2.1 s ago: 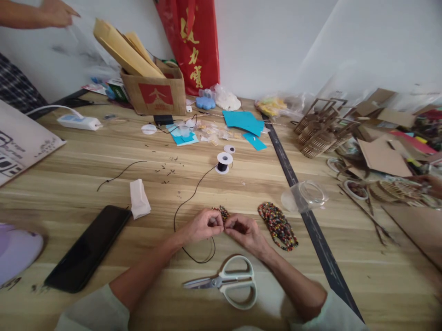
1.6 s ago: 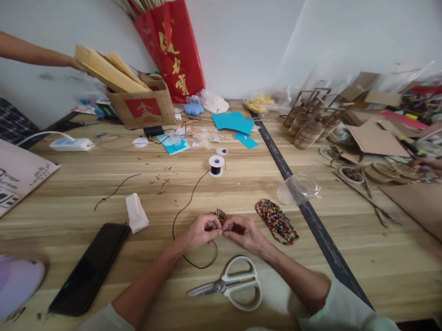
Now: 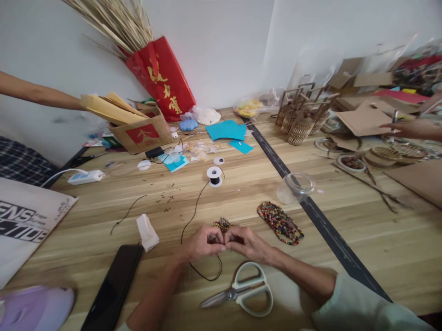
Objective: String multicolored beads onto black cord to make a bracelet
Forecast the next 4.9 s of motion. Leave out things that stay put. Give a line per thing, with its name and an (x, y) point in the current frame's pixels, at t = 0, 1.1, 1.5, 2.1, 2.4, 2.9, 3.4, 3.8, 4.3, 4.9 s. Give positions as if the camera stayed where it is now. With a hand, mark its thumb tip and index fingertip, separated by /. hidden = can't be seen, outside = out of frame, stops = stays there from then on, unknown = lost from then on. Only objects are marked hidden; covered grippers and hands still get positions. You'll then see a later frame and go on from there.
black cord from spool: (182, 234) (179, 240) (165, 235) stops
left hand: (227, 251)/(222, 248) (187, 254)/(190, 261) (210, 242)/(220, 239) (221, 246)/(222, 248) (219, 240)/(219, 242) (213, 230)/(213, 233) stops
right hand: (225, 246)/(227, 249) (227, 247)/(228, 250) (226, 248)/(226, 253) (225, 245)/(225, 249) (223, 236)/(221, 238) (221, 234)/(216, 234) stops

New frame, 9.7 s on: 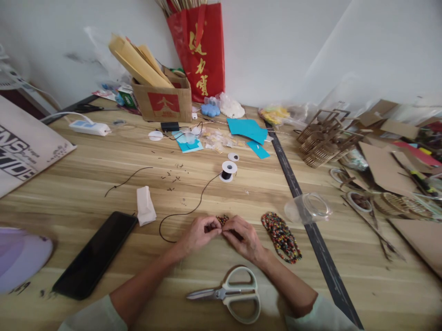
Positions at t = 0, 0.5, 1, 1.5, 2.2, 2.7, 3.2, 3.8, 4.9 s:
right hand: (225, 233)/(222, 233) (225, 233)/(222, 233) (225, 233)/(222, 234) (225, 234)/(222, 234) (225, 234)/(222, 234) (225, 234)/(222, 235) (224, 235)/(222, 236) (226, 236)/(221, 234) (243, 219)/(242, 222)

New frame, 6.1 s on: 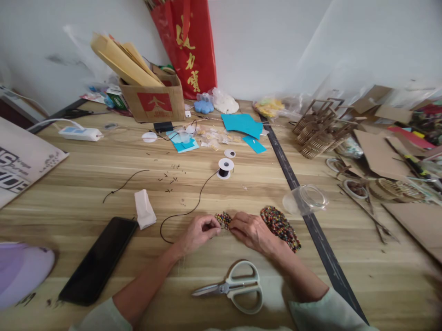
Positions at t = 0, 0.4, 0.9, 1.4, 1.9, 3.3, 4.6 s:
right hand: (232, 228)/(231, 232) (231, 230)/(230, 233) (226, 234)/(224, 236) (226, 231)/(223, 232) (226, 232)/(224, 233) (225, 234)/(223, 235) (225, 238)/(222, 237)

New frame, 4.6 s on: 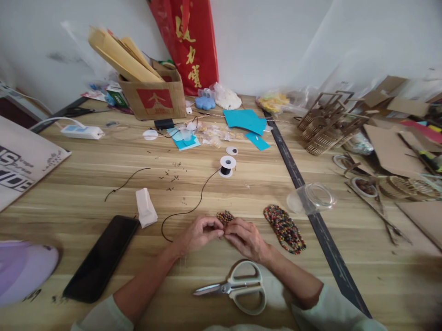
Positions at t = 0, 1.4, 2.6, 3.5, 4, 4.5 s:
left hand: (224, 233)/(223, 235) (221, 231)/(219, 233) (222, 230)/(219, 232) (221, 227)/(221, 230) (220, 226)/(220, 229) (218, 221)/(217, 224)
right hand: (226, 238)/(223, 236) (230, 232)/(231, 233) (243, 227)/(240, 225) (237, 225)/(233, 224) (236, 227)/(232, 223) (236, 221)/(237, 222)

